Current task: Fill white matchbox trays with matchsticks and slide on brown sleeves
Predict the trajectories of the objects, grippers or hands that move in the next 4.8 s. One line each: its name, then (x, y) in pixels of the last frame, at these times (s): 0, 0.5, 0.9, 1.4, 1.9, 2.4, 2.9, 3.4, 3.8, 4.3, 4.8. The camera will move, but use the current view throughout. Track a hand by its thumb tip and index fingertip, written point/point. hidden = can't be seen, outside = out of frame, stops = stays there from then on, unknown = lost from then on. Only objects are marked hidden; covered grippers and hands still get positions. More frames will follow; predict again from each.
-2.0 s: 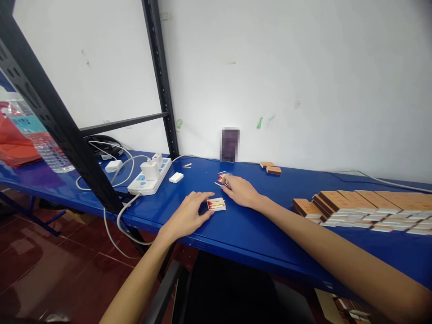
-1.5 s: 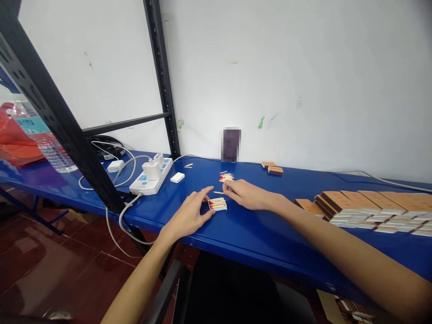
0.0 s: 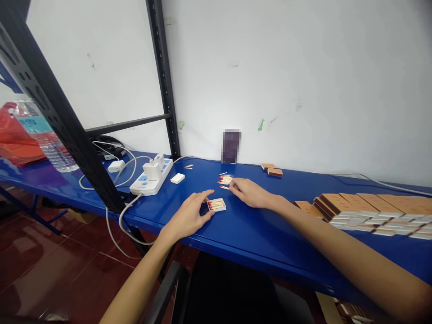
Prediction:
red-tipped matchstick: (225, 188) (217, 202) hidden hidden hidden hidden hidden hidden hidden hidden hidden
red-tipped matchstick: hidden hidden hidden hidden hidden hidden (226, 186) (222, 193) (216, 201) hidden hidden
right hand: (229, 187)/(234, 193) (222, 196)/(224, 199) (228, 183)/(229, 186) (227, 190)/(230, 195) (227, 186)/(229, 188) (230, 181)/(232, 184) (231, 185)/(233, 188) (229, 194)/(231, 197) (223, 203)/(225, 205) (227, 195)/(228, 197) (231, 187)/(234, 189)

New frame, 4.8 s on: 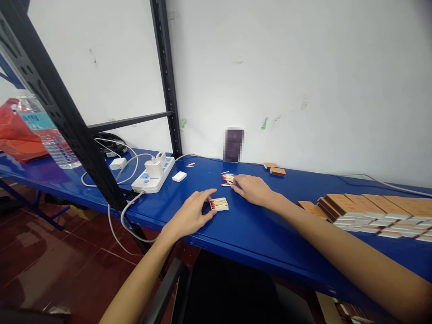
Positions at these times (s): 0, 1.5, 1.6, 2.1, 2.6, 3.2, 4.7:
white matchbox tray: (219, 204) (219, 210) (218, 211) (219, 211) (220, 213) (222, 212) (230, 211)
brown matchbox sleeve: (278, 172) (278, 171) (276, 174) (258, 194) (242, 213) stops
left hand: (216, 210)/(219, 190) (216, 218)/(224, 204) (218, 218)/(223, 204) (221, 217)/(222, 207) (222, 218)/(226, 208) (224, 215)/(232, 209) (221, 207)/(228, 202)
right hand: (233, 186)/(236, 188) (265, 169)/(266, 161) (269, 174)/(269, 167) (255, 197)/(253, 194) (230, 220)/(229, 210) (232, 223)/(233, 212) (235, 223)/(228, 207)

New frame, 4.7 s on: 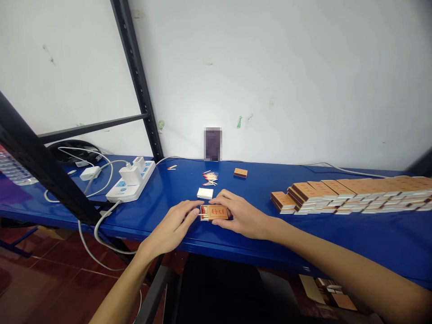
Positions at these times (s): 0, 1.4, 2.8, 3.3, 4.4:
white matchbox tray: (205, 193) (206, 192) (205, 210) (201, 205) (203, 204)
brown matchbox sleeve: (217, 212) (270, 183) (281, 194) stops
left hand: (199, 209)/(207, 203) (205, 206)/(208, 191) (204, 216)/(209, 204) (203, 211)/(200, 197) (202, 209)/(210, 196)
right hand: (214, 223)/(208, 208) (263, 188)/(269, 186) (209, 183)/(209, 184) (209, 193)/(213, 197) (215, 187)/(218, 191)

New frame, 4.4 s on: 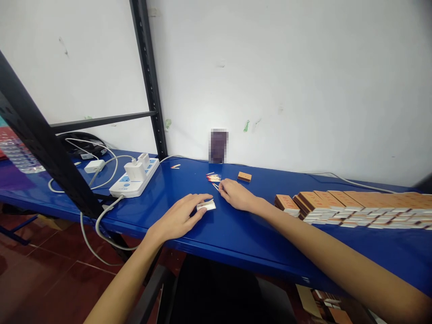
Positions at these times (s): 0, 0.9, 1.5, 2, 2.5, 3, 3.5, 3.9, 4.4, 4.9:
left hand: (205, 210)/(214, 198) (205, 209)/(210, 194) (204, 210)/(207, 192) (206, 214)/(211, 196) (205, 211)/(207, 188) (205, 212)/(208, 190) (206, 211)/(211, 210) (206, 213)/(211, 203) (205, 212)/(210, 201) (205, 212)/(204, 206)
right hand: (219, 189)/(221, 193) (217, 191)/(216, 195) (216, 188)/(217, 192) (217, 179)/(217, 181) (217, 196)/(217, 200) (212, 190)/(211, 190) (216, 180)/(214, 181) (218, 182)/(218, 185) (219, 186)/(217, 188) (217, 196)/(215, 197)

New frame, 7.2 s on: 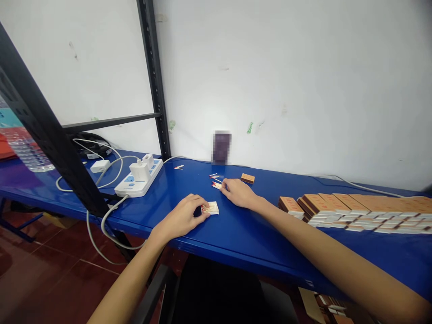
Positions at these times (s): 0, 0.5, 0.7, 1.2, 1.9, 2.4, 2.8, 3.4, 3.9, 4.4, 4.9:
red-tipped matchstick: hidden hidden hidden (217, 190) (210, 204) hidden hidden hidden hidden hidden hidden
red-tipped matchstick: hidden hidden hidden hidden hidden (218, 186) (215, 195) hidden hidden hidden hidden
red-tipped matchstick: hidden hidden hidden hidden hidden hidden hidden (218, 189) (214, 198) stops
left hand: (210, 213)/(211, 211) (210, 214)/(213, 203) (209, 214)/(212, 206) (209, 214)/(212, 197) (209, 214)/(212, 192) (210, 213)/(217, 211) (209, 213)/(214, 194) (209, 214)/(213, 199) (208, 214)/(211, 189) (209, 213)/(213, 193) (209, 213)/(211, 205)
right hand: (222, 188)/(225, 192) (216, 200)/(218, 203) (220, 188)/(221, 189) (222, 190)/(224, 194) (216, 203)/(217, 207) (223, 186)/(223, 188) (221, 195)/(222, 198) (223, 187)/(225, 190) (218, 203)/(219, 207) (220, 193)/(216, 194) (220, 196)/(222, 201)

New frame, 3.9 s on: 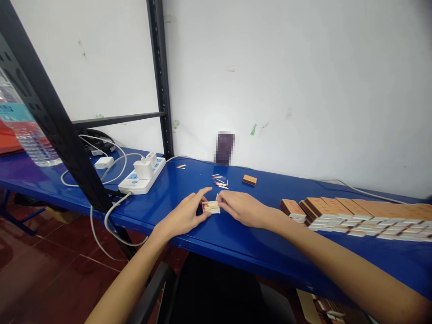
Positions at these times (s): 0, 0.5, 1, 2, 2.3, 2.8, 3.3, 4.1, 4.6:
left hand: (210, 213)/(214, 189) (211, 212)/(215, 192) (211, 212)/(213, 204) (211, 212)/(220, 202) (211, 213)/(218, 200) (210, 213)/(216, 192) (210, 213)/(213, 186) (210, 213)/(214, 188) (211, 214)/(217, 195)
right hand: (220, 202)/(221, 207) (222, 193)/(219, 194) (222, 196)/(224, 200) (235, 186)/(233, 187) (234, 194)/(231, 195) (223, 188)/(224, 189) (218, 201)/(220, 205) (219, 194)/(221, 199) (222, 186)/(222, 186)

